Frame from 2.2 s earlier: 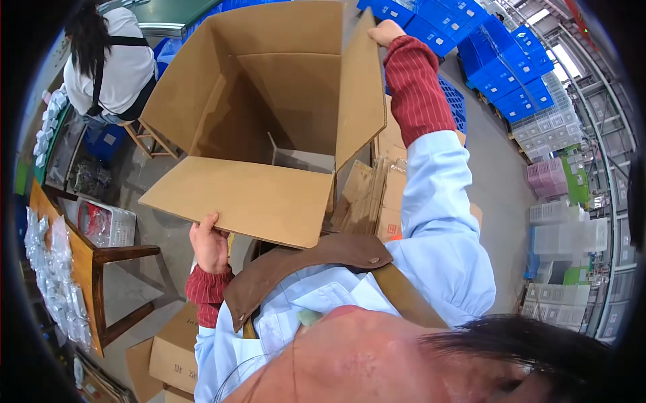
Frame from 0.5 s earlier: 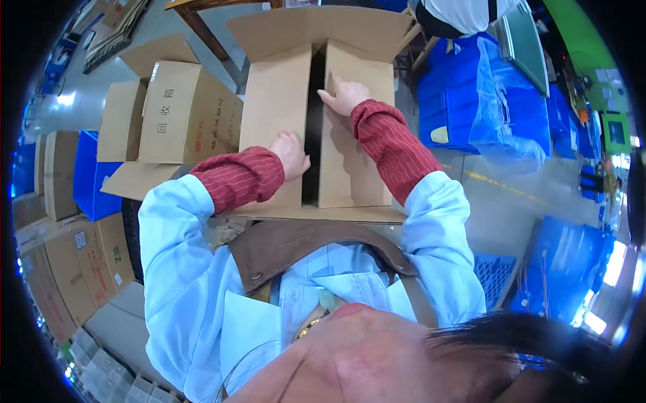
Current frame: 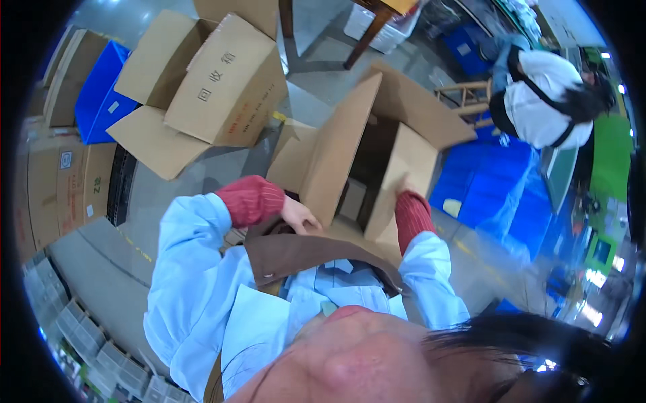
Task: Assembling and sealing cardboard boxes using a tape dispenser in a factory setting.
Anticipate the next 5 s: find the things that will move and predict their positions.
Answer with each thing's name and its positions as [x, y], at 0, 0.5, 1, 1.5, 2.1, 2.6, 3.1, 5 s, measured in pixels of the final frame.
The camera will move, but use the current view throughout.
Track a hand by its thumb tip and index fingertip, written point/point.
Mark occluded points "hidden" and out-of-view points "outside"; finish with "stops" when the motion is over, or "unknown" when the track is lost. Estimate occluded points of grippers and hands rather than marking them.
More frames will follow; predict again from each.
brown cardboard box: [368, 166] [374, 168] [358, 171] [360, 174] [362, 157] [352, 153] [354, 163] [359, 160]
brown cardboard box: [210, 89] [210, 89] [210, 89] [210, 89] [210, 89] [198, 61] [198, 47] hidden
left hand: [301, 241]/[314, 232] [329, 220]/[336, 210] [297, 217]/[312, 213] [325, 176]/[305, 173] [193, 84]/[179, 84] [253, 112]/[245, 86] [229, 80]/[221, 80] [335, 120]/[358, 115]
right hand: [399, 180]/[404, 173] [385, 188]/[397, 172] [432, 96]/[434, 95] [389, 165]/[395, 148] [378, 170]/[387, 170] [351, 158]/[362, 163] [375, 168]/[373, 186] [322, 331]/[327, 334]

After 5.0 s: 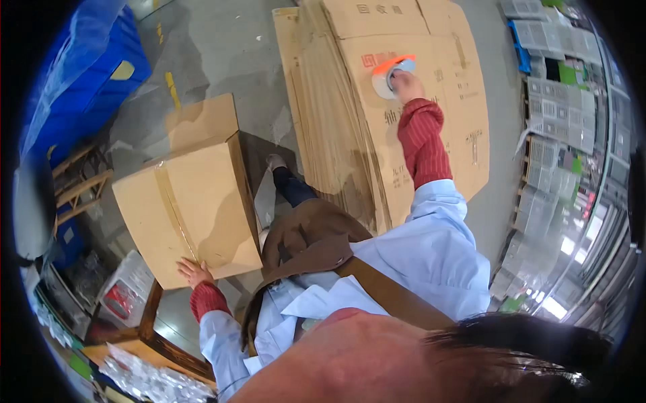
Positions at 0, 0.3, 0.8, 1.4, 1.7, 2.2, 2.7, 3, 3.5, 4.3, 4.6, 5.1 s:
brown cardboard box: [192, 207] [196, 207] [191, 215] [184, 269] [184, 269] [187, 241] [187, 250] stops
orange tape dispenser: [392, 75] [387, 66] [195, 177] [202, 258] [193, 252] [199, 248] [197, 249] [198, 250] [195, 262] [192, 255] stops
left hand: [201, 265]/[179, 262] [210, 263]/[189, 261] [206, 253]/[188, 253] [213, 286]/[209, 274] [205, 278]/[191, 294] [215, 257]/[198, 264] [192, 267]/[186, 255] [193, 263]/[191, 260] [200, 277]/[199, 276] [199, 270]/[183, 268] stops
right hand: [374, 87]/[374, 75] [361, 88]/[366, 75] [221, 187]/[212, 178] [200, 240]/[192, 231] [195, 244]/[184, 234] [198, 238]/[187, 238] [191, 231]/[189, 234] [192, 234]/[190, 236] [190, 252]/[181, 242] [188, 238]/[186, 238] stops

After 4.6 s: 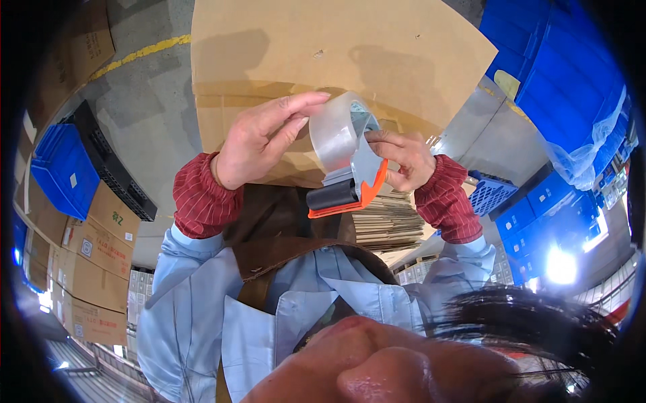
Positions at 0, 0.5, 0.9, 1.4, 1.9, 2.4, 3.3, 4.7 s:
orange tape dispenser: [347, 156] [346, 157] [344, 160] [338, 156] [332, 150] [304, 138] [242, 112] [476, 151]
left hand: [296, 126]/[316, 100] [307, 123]/[326, 99] [305, 126]/[324, 104] [296, 131]/[307, 100] [295, 114]/[294, 94] [261, 90]/[258, 90] [208, 77]/[204, 74] [176, 66]/[183, 66]
right hand: [373, 171]/[367, 151] [372, 172]/[366, 152] [371, 173]/[365, 154] [366, 174]/[360, 150] [363, 175]/[361, 149] [341, 171]/[364, 145] [258, 134]/[293, 105] [487, 180]/[500, 169]

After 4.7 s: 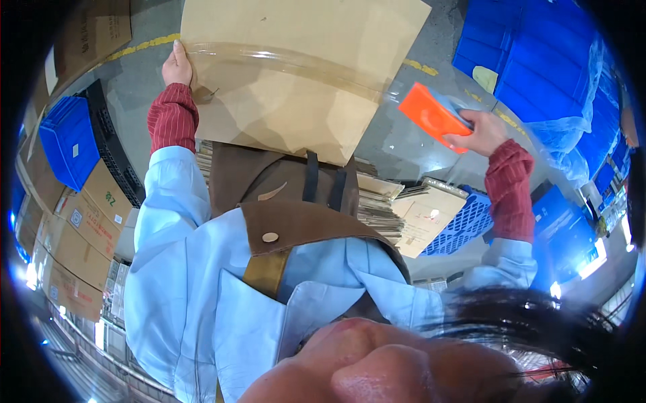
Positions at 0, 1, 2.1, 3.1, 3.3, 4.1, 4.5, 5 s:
brown cardboard box: [293, 71] [287, 69] [294, 60] [294, 60] [294, 60] [317, 69] [290, 72] [291, 62]
orange tape dispenser: [436, 116] [405, 94] [295, 169] [176, 136] [181, 129] [288, 74] [418, 120] [407, 98]
left hand: [177, 42]/[183, 46] [176, 41]/[182, 45] [257, 148]/[272, 145] [157, 108]/[169, 114] [166, 99]/[178, 104] [202, 48]/[190, 48] [201, 36]/[182, 39] [200, 33]/[180, 37]
right hand: [450, 143]/[466, 136] [381, 98]/[395, 103] [311, 200]/[331, 181] [193, 174]/[204, 135] [187, 161]/[208, 126] [291, 89]/[320, 76] [430, 143]/[445, 129] [399, 108]/[424, 109]

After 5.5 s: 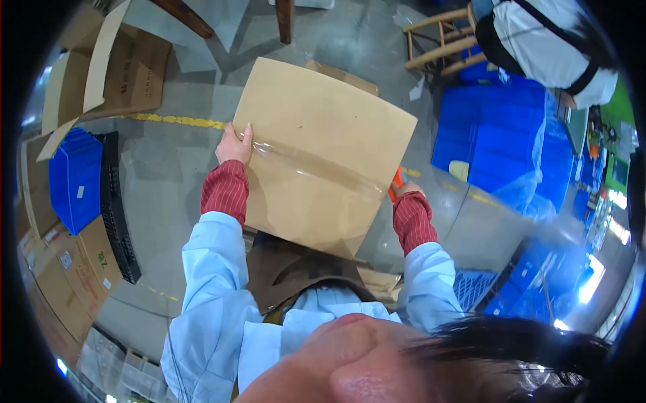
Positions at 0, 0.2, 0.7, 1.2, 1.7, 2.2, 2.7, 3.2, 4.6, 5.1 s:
brown cardboard box: [321, 161] [320, 152] [273, 179] [108, 220] [140, 171] [140, 171] [140, 171] [140, 171] [140, 171] [127, 168]
orange tape dispenser: [397, 183] hidden hidden hidden [425, 183] [442, 56] hidden hidden hidden hidden
left hand: [247, 127]/[228, 126] [238, 125]/[229, 128] [203, 324]/[182, 316] [216, 369]/[208, 376] [240, 261]/[234, 258] [249, 58]/[246, 58] outside outside outside [158, 135]/[166, 136]
right hand: [389, 184]/[402, 190] [382, 157]/[389, 165] [379, 149]/[359, 146] [219, 111]/[206, 87] [405, 160]/[415, 169] [418, 80]/[425, 91] outside unknown

